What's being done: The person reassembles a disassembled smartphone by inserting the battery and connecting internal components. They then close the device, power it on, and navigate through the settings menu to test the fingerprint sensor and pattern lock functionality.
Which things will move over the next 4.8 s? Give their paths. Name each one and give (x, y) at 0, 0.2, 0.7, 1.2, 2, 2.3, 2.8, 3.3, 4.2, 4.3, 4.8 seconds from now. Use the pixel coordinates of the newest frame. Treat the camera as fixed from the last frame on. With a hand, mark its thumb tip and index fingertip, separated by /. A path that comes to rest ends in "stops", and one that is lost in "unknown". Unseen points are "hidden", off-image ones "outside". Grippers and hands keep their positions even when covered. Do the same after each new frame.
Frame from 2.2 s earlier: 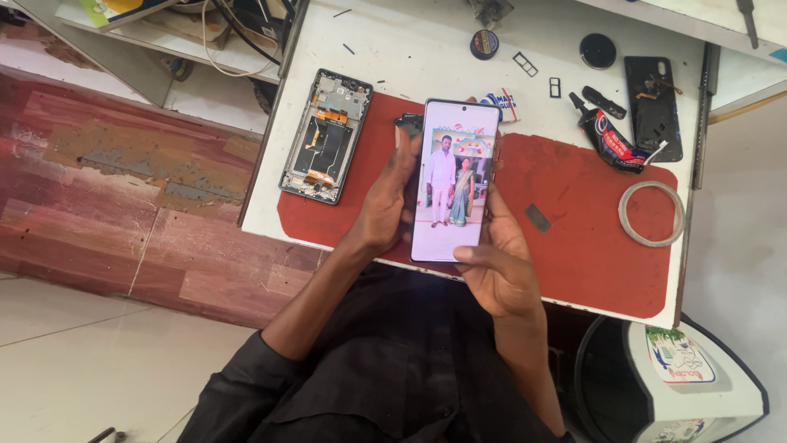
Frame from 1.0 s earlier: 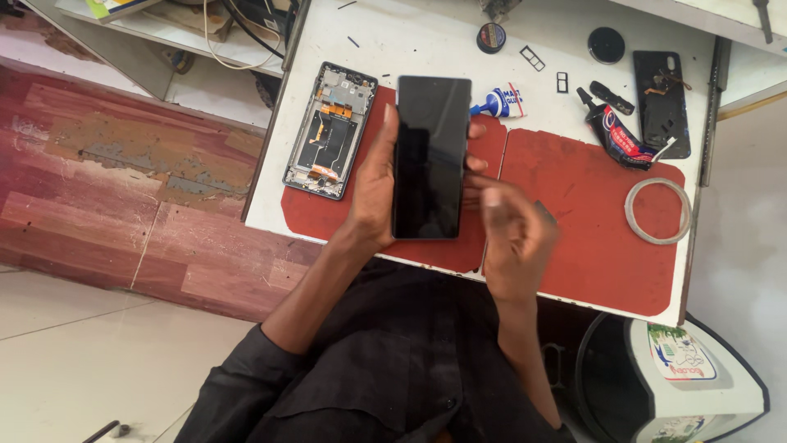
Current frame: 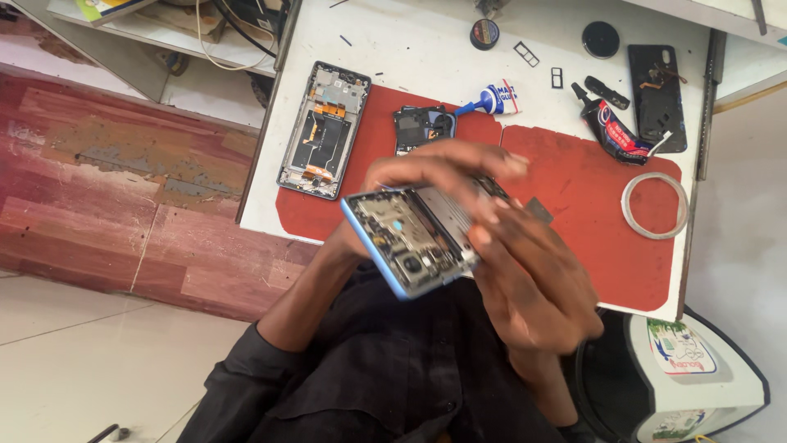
blue-framed smartphone: (424, 231) (423, 245) (423, 242) (424, 240) (439, 200) (463, 180) (476, 182) (466, 181) (458, 179) (458, 179) (462, 186)
left hand: (442, 258)/(468, 211) (450, 267)/(460, 252) (414, 280)/(443, 255) (446, 262)/(442, 243) (460, 237)/(459, 217) (479, 176)/(484, 160) (425, 130)/(479, 130) (417, 132)/(484, 112) (412, 127)/(488, 115) (412, 129)/(489, 116) (417, 136)/(488, 128)
right hand: (480, 241)/(485, 229) (472, 245)/(481, 241) (472, 249)/(483, 239) (482, 274)/(481, 232) (504, 236)/(488, 209) (521, 202)/(494, 188) (498, 196)/(484, 172) (568, 240)/(532, 167) (558, 267)/(502, 206) (572, 272)/(506, 209) (542, 240)/(520, 172)

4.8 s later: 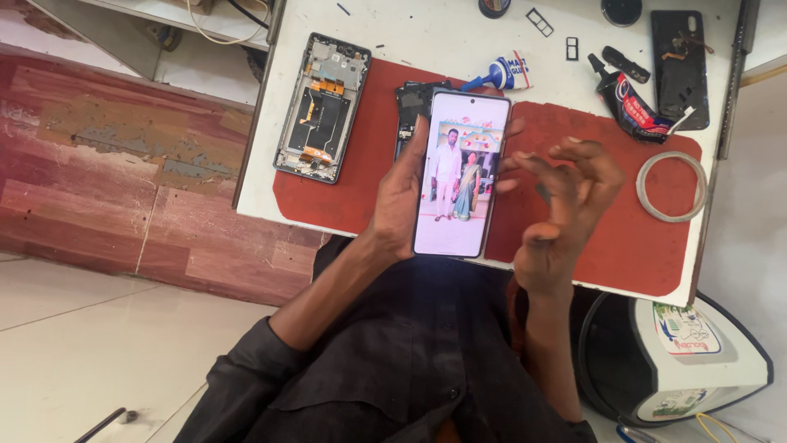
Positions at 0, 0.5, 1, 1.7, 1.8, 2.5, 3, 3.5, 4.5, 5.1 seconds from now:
left hand: (412, 120)/(490, 110) (408, 124)/(490, 117) (413, 137)/(485, 138) (412, 134)/(489, 137) (413, 133)/(492, 137) (408, 126)/(487, 119) (405, 126)/(482, 113) stops
right hand: (546, 236)/(523, 159) (507, 221)/(504, 165) (519, 206)/(498, 142) (542, 215)/(513, 145) (544, 216)/(514, 148) (509, 259)/(474, 205) (512, 318)/(470, 255) (539, 317)/(483, 248) (499, 215)/(490, 168) (480, 198)/(498, 158)

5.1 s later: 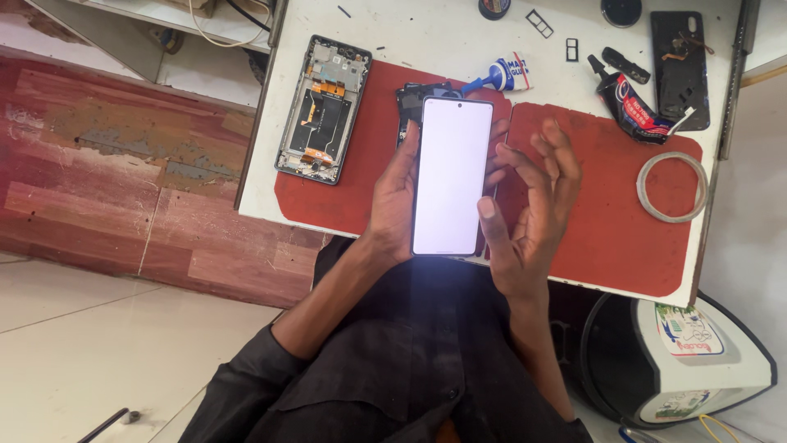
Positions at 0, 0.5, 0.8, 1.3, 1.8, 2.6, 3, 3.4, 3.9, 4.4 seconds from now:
right hand: (481, 199)/(499, 159) (504, 190)/(500, 155) (508, 212)/(476, 172) (527, 220)/(486, 157) (527, 237)/(468, 198) (539, 232)/(477, 174) (527, 230)/(466, 185) (529, 232)/(471, 175) (523, 222)/(472, 163) (520, 229)/(471, 169)

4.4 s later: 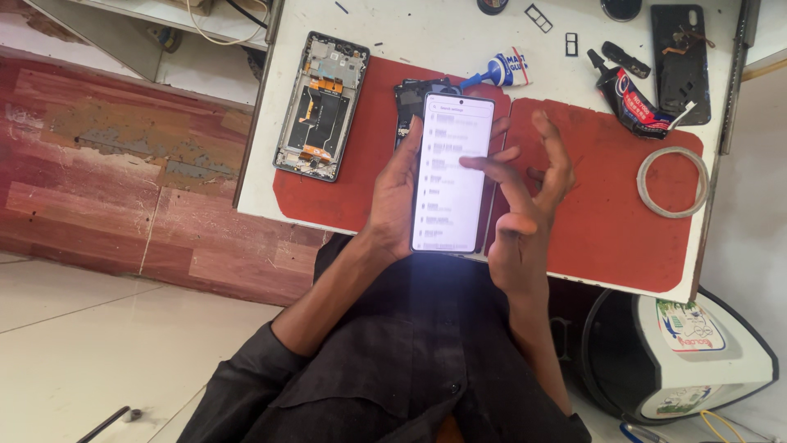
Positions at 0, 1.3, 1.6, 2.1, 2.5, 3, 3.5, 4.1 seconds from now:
right hand: (519, 225)/(469, 166) (522, 245)/(462, 201) (508, 245)/(455, 208) (540, 248)/(469, 194) (524, 218)/(485, 169) (485, 190)/(506, 149) (460, 200)/(511, 138) (466, 199)/(521, 126)

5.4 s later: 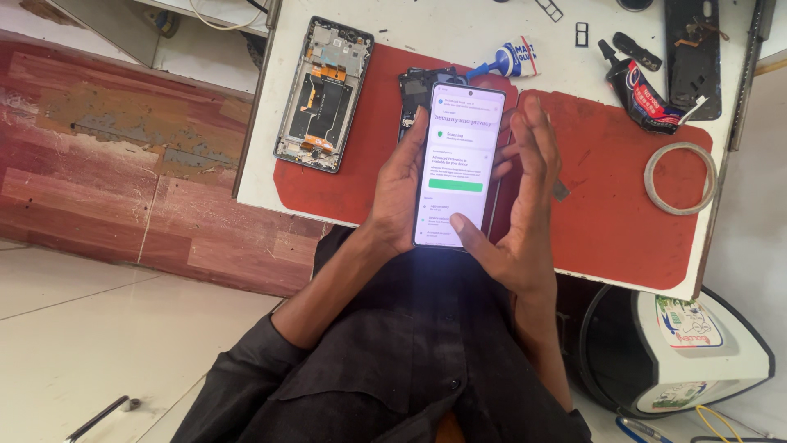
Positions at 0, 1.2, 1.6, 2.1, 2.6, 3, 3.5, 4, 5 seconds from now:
right hand: (453, 217)/(523, 127) (463, 198)/(523, 126) (453, 206)/(538, 125) (458, 200)/(534, 123) (469, 202)/(536, 127) (488, 194)/(509, 134) (489, 190)/(501, 123) (578, 182)/(539, 124) (520, 257)/(454, 198)

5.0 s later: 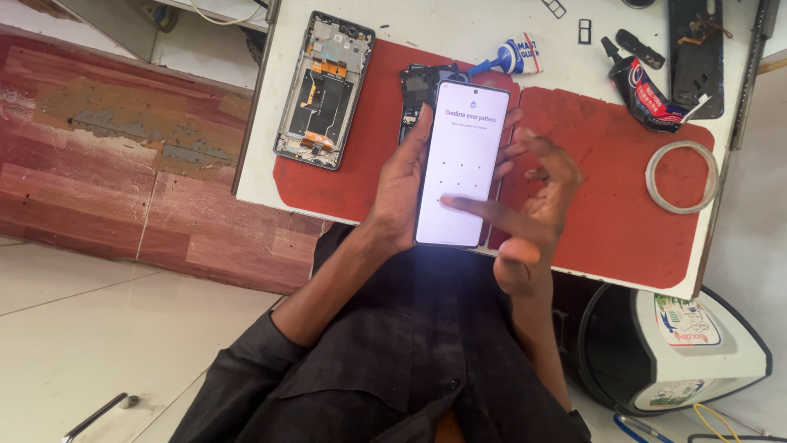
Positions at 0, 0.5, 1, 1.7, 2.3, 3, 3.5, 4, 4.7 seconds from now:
left hand: (418, 110)/(493, 104) (417, 110)/(488, 99) (418, 109)/(494, 101) (418, 109)/(494, 102) (420, 108)/(496, 102) (418, 108)/(492, 99) (403, 108)/(485, 89) (405, 107)/(482, 87) (398, 107)/(468, 75)
right hand: (521, 256)/(455, 197) (520, 252)/(464, 202) (597, 237)/(505, 183) (538, 243)/(475, 167) (576, 245)/(488, 173) (507, 201)/(539, 147) (483, 232)/(518, 169) (486, 231)/(509, 181) (463, 230)/(455, 200)

